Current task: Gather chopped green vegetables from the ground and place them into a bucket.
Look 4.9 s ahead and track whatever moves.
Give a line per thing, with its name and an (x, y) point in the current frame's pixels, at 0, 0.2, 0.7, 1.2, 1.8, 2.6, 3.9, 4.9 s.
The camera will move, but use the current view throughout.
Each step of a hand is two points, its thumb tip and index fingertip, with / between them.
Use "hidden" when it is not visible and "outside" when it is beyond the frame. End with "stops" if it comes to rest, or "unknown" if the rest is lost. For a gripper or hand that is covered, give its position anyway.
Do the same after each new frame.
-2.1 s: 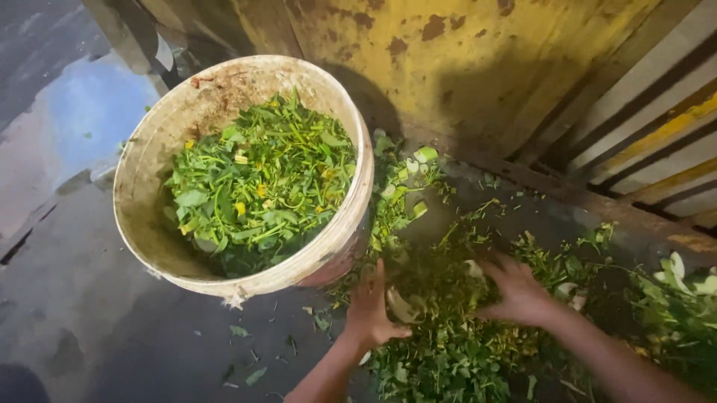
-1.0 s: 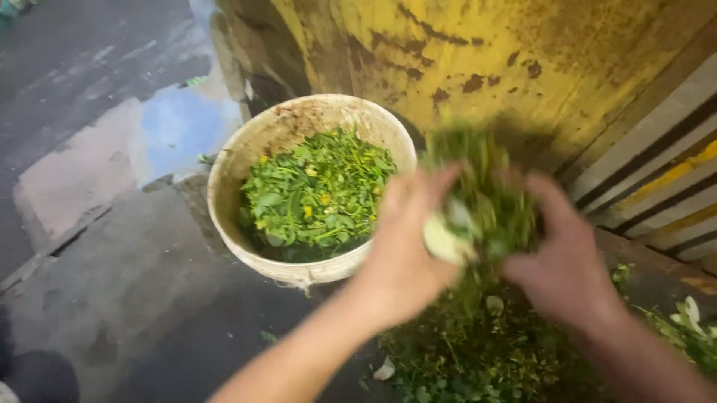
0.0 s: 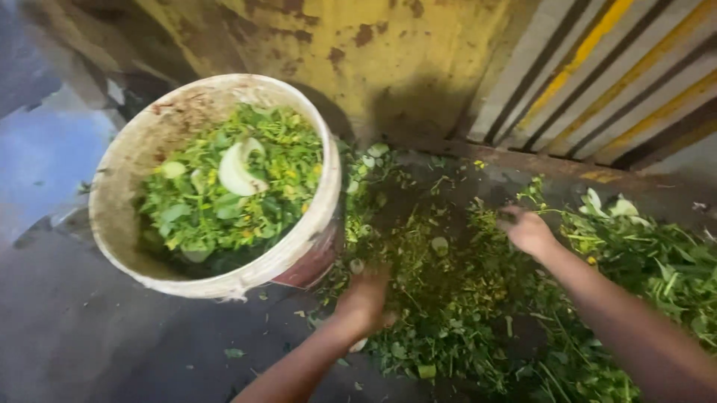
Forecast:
handful of chopped greens: hidden (441, 300) (440, 303) (427, 222) (222, 177) (225, 156) hidden hidden
handful of chopped greens: hidden hidden hidden hidden hidden hidden (401, 279) (418, 293)
left hand: (393, 319)/(385, 262) (390, 372)/(380, 292) (442, 316)/(439, 283) (414, 259)/(402, 195) (199, 212)/(138, 151) (183, 146)/(184, 145) (366, 313)/(358, 258) (414, 308)/(409, 269)
right hand: (497, 221)/(498, 213) (481, 259)/(497, 232) (452, 324)/(443, 283) (446, 248)/(448, 197) (270, 167)/(257, 110) (267, 205)/(255, 163) (428, 249)/(442, 222) (422, 314)/(427, 281)

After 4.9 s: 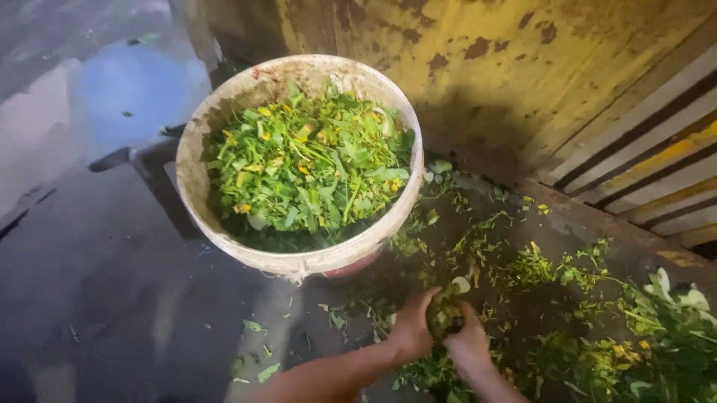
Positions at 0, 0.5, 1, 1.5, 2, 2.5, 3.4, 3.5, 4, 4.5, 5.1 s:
handful of chopped greens: (445, 313) (404, 176) (294, 182) hidden hidden hidden hidden hidden hidden hidden hidden
left hand: (438, 328)/(441, 287) (370, 206)/(372, 113) (404, 303)/(419, 289) (393, 352)/(400, 321) (388, 366)/(404, 356) (384, 375)/(389, 371) outside outside (431, 394)/(420, 401) outside outside
right hand: (441, 335)/(452, 304) (394, 200)/(419, 130) (464, 246)/(459, 232) (475, 379)/(464, 367) (470, 373)/(455, 349) outside outside/(466, 390) outside/(461, 384) (485, 393)/(480, 385) outside outside

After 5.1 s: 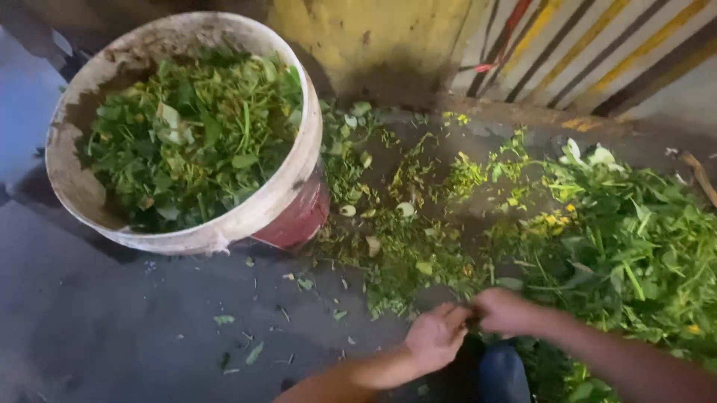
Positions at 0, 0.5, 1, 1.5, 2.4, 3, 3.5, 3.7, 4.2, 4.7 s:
handful of chopped greens: hidden hidden (427, 256) (384, 272) (386, 276) (402, 277) (391, 214) (291, 128) (155, 178) hidden
left hand: (464, 330)/(468, 314) (411, 289)/(412, 268) (391, 292)/(359, 237) (378, 294)/(353, 254) (361, 281)/(351, 243) (393, 286)/(386, 246) (393, 220)/(376, 175) (325, 144)/(271, 54) (139, 198)/(127, 164) (295, 332)/(301, 325)
right hand: (483, 325)/(477, 317) (523, 229)/(522, 220) (472, 207)/(487, 186) (399, 256)/(401, 232) (412, 274)/(414, 243) (422, 280)/(404, 252) (400, 225)/(406, 179) (318, 147)/(320, 55) (254, 140)/(211, 118) (379, 275)/(365, 276)

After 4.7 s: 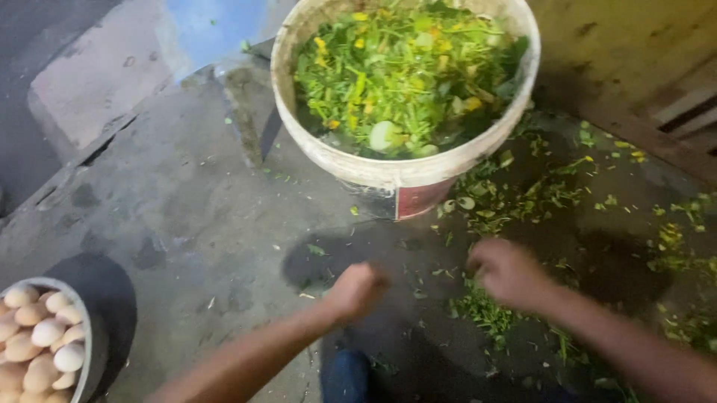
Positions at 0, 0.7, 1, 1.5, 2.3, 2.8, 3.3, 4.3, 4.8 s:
handful of chopped greens: hidden hidden hidden (490, 304) (477, 302) (481, 299) (544, 70) hidden hidden
left hand: (382, 289)/(388, 286) (409, 322)/(417, 286) (341, 273)/(321, 251) (447, 323)/(443, 271) (462, 334)/(462, 273) (472, 313)/(473, 286) (470, 117)/(516, 18) (435, 362)/(442, 357) (477, 337)/(484, 326)
right hand: (490, 277)/(473, 272) (436, 309)/(428, 290) (476, 304)/(466, 283) (556, 350)/(565, 300) (472, 331)/(488, 287) (478, 309)/(485, 287) (501, 102)/(541, 28) (584, 336)/(589, 320) (544, 365)/(534, 354)

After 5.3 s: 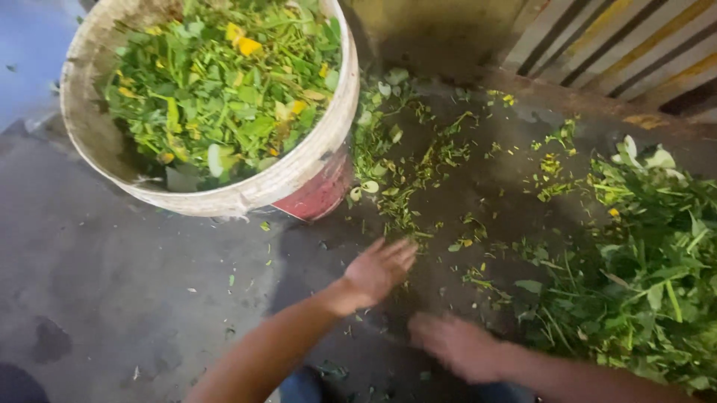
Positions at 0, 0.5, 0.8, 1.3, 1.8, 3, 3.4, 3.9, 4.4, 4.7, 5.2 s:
handful of chopped greens: hidden hidden hidden hidden hidden hidden (434, 237) (395, 240) (396, 238) (409, 230) (350, 60)
left hand: (389, 284)/(411, 257) (360, 362)/(384, 353) (371, 287)/(389, 259) (351, 323)/(366, 296) (300, 325)/(304, 311) (412, 387)/(424, 366) (407, 282)/(415, 246) (381, 271)/(362, 225) (380, 246)/(383, 216) (405, 241)/(402, 219) (310, 119)/(307, 46)
right hand: (438, 346)/(415, 325) (424, 332)/(399, 298) (431, 366)/(403, 339) outside outside/(333, 395) (463, 309)/(483, 267) (470, 254)/(483, 230) (411, 262)/(431, 228) (399, 245)/(399, 231) (411, 238)/(415, 222) (358, 109)/(359, 36)

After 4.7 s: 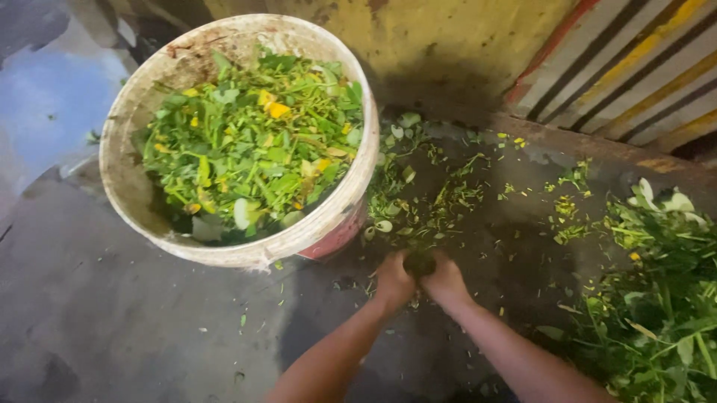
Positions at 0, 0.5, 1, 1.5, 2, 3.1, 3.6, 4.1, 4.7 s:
handful of chopped greens: (419, 264) (370, 124) (235, 135) hidden hidden hidden hidden hidden hidden
handful of chopped greens: hidden hidden hidden hidden hidden hidden hidden (362, 166) (358, 190)
left hand: (416, 275)/(411, 253) (331, 178)/(331, 117) (239, 192)/(215, 124) (244, 155)/(251, 106) (240, 169)/(231, 95) (220, 184)/(170, 127) (347, 184)/(344, 169) (365, 220)/(354, 195) (383, 240)/(358, 213)
right hand: (421, 273)/(425, 256) (376, 165)/(377, 100) (297, 178)/(247, 121) (295, 149)/(276, 111) (287, 176)/(258, 99) (271, 134)/(263, 134) (400, 136)/(396, 130) (356, 146)/(350, 131) (376, 196)/(369, 183)

